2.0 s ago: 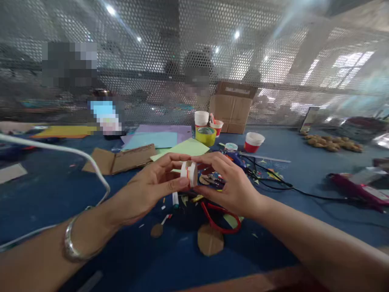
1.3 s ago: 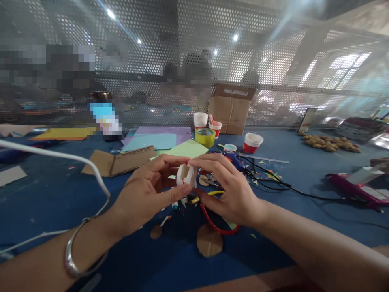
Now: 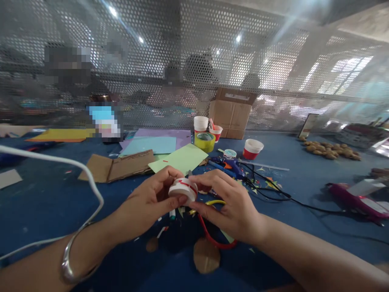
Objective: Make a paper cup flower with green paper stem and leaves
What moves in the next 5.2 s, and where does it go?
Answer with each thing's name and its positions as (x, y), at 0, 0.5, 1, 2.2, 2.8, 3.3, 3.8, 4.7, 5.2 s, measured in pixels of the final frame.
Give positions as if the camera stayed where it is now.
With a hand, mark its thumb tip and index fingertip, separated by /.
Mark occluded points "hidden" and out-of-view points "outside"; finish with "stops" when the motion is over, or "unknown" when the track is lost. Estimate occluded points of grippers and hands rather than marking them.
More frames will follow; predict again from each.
white paper cup base piece with red trim: (183, 191) (181, 191) (179, 189) (163, 176) (149, 162) (136, 170) hidden hidden hidden
small rectangular cardboard piece: hidden (133, 193) (133, 193) (133, 193) (133, 193) (133, 193) (137, 188) (146, 175) (141, 169)
red and yellow handled scissors: (213, 225) (213, 225) (213, 225) (213, 225) (213, 225) (213, 225) (213, 225) (211, 218) (218, 185)
left hand: (192, 196)/(186, 190) (189, 197)/(189, 189) (191, 192)/(188, 187) (171, 167)/(171, 174) (152, 155)/(154, 160) (136, 161)/(140, 165) unknown
right hand: (192, 205)/(189, 182) (199, 191)/(191, 188) (198, 188)/(197, 191) (197, 187)/(195, 189) (202, 187)/(202, 193) (209, 172)/(211, 178) (214, 175)/(217, 180) (215, 217)/(205, 208) (196, 193)/(205, 189)

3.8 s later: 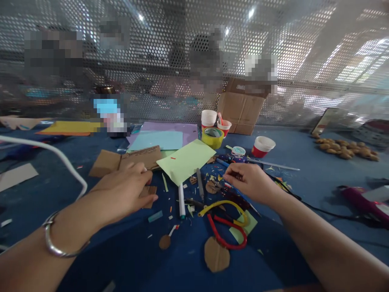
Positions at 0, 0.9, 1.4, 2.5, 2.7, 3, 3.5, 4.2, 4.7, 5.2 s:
small rectangular cardboard piece: (150, 192) (161, 185) (155, 177) (188, 194) (190, 196) (189, 202) (189, 205) (189, 207) (188, 198) (184, 190)
red and yellow handled scissors: (216, 215) (217, 215) (226, 184) (223, 206) (223, 207) (222, 210) (221, 210) (220, 209) (222, 204) (223, 202)
right hand: (224, 177)/(228, 182) (227, 221)/(216, 212) (212, 203)/(218, 194) (202, 218)/(209, 210) (204, 216)/(206, 211) (204, 216)/(208, 214) (202, 218)/(208, 218) (199, 221)/(207, 217) (200, 212)/(214, 211) (202, 230)/(216, 210)

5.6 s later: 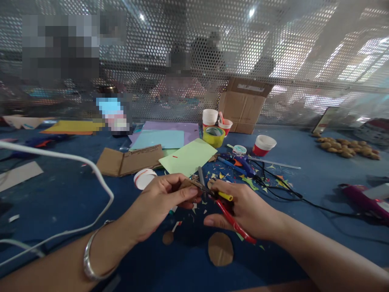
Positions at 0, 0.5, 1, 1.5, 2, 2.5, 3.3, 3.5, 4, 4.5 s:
small rectangular cardboard piece: (191, 187) (193, 191) (196, 197) (195, 199) (196, 201) (195, 198) (193, 198) (190, 198) (191, 200) (191, 202)
red and yellow handled scissors: (222, 203) (224, 205) (225, 208) (225, 209) (224, 209) (224, 209) (224, 211) (225, 212) (222, 212) (222, 214)
left hand: (202, 188)/(197, 192) (205, 193)/(202, 195) (205, 195)/(204, 200) (206, 197)/(206, 205) (207, 198)/(206, 205) (207, 197)/(202, 207) (206, 193)/(201, 206) (206, 194)/(198, 206) (207, 195)/(200, 208) (209, 197)/(199, 212)
right hand: (202, 225)/(216, 204) (204, 215)/(218, 205) (208, 208)/(215, 204) (211, 208)/(218, 207) (210, 208)/(214, 206) (211, 205)/(214, 204) (211, 203)/(219, 207) (211, 202)/(217, 205) (210, 205)/(218, 210) (207, 210)/(212, 211)

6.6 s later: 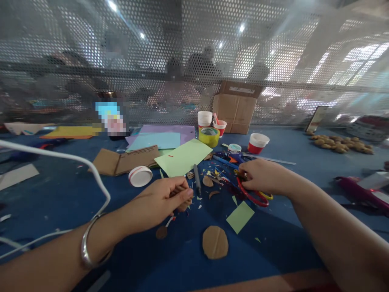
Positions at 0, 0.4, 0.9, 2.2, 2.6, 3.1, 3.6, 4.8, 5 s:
small rectangular cardboard piece: (184, 203) (185, 204) (183, 200) (189, 189) (193, 219) stops
yellow tape roll: (209, 136) (209, 136) (209, 136) (238, 123) (237, 124) (236, 123) (232, 138) hidden hidden
large light green paper sheet: (184, 157) (184, 157) (184, 157) (184, 157) (184, 157) (184, 157) (184, 157) (174, 153) (170, 152)
left hand: (199, 190)/(188, 201) (197, 190)/(186, 201) (195, 192)/(187, 205) (190, 177)/(185, 189) (198, 206)/(185, 217) (191, 208)/(192, 213) (191, 212)/(193, 215) (165, 155)/(161, 146) unknown
right hand: (246, 182)/(245, 180) (247, 178)/(243, 180) (221, 144)/(217, 140) (242, 125)/(243, 121) (243, 126)/(244, 123) (239, 124)/(242, 121) (219, 133)/(225, 133) (197, 140)/(199, 139) (213, 135)/(217, 136)

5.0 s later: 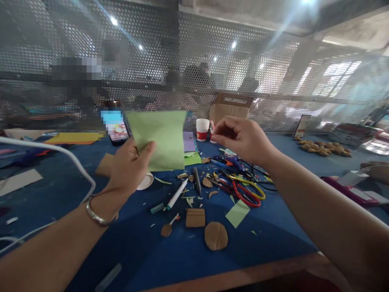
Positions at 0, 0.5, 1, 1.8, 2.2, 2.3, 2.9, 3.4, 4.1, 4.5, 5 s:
red and yellow handled scissors: (241, 187) (241, 187) (241, 187) (236, 185) (241, 190) (238, 186) (233, 181) (232, 179) (231, 178) (229, 190) (234, 201)
large light green paper sheet: (177, 153) (168, 150) (159, 147) (162, 149) (166, 157) (166, 154) (160, 141) (161, 140) (162, 140) (161, 150) (163, 152)
right hand: (214, 139)/(217, 139) (236, 165)/(239, 160) (235, 164)/(238, 163) (237, 193)/(235, 189) (224, 177)/(228, 178) (222, 170)/(225, 174) (206, 172)/(206, 172) (211, 169)/(212, 175) (212, 172)/(213, 177) (220, 197)/(222, 191) (239, 210)/(241, 206)

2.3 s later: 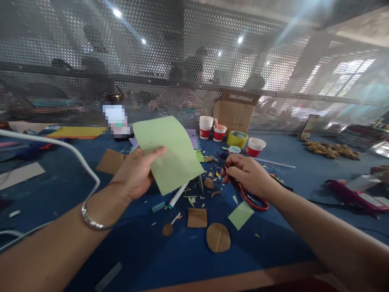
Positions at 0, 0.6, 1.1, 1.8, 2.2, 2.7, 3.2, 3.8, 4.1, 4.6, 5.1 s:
red and yellow handled scissors: (241, 187) (237, 181) (236, 180) (235, 179) (233, 191) (238, 202) (240, 191) (244, 184) stops
large light green paper sheet: (169, 152) (163, 138) (163, 137) (165, 138) (163, 148) (166, 149) (170, 158) (169, 165) stops
small light green paper rectangle: (241, 215) (241, 215) (241, 215) (241, 215) (241, 215) (241, 215) (241, 215) (241, 215) (241, 215) (253, 217) (253, 215)
left hand: (172, 148)/(170, 141) (168, 143)/(162, 133) (167, 143)/(165, 135) (168, 143)/(167, 136) (172, 152)/(163, 138) (172, 152)/(164, 139) (168, 152)/(159, 136) (248, 222)/(234, 207) (252, 229)/(237, 206) (241, 223)/(236, 207) (246, 211)/(242, 204)
right hand: (227, 170)/(229, 174) (210, 172)/(210, 172) (215, 170)/(216, 175) (216, 172)/(217, 177) (224, 199)/(226, 192) (243, 212)/(245, 208) (236, 200)/(237, 195) (230, 174)/(233, 172) stops

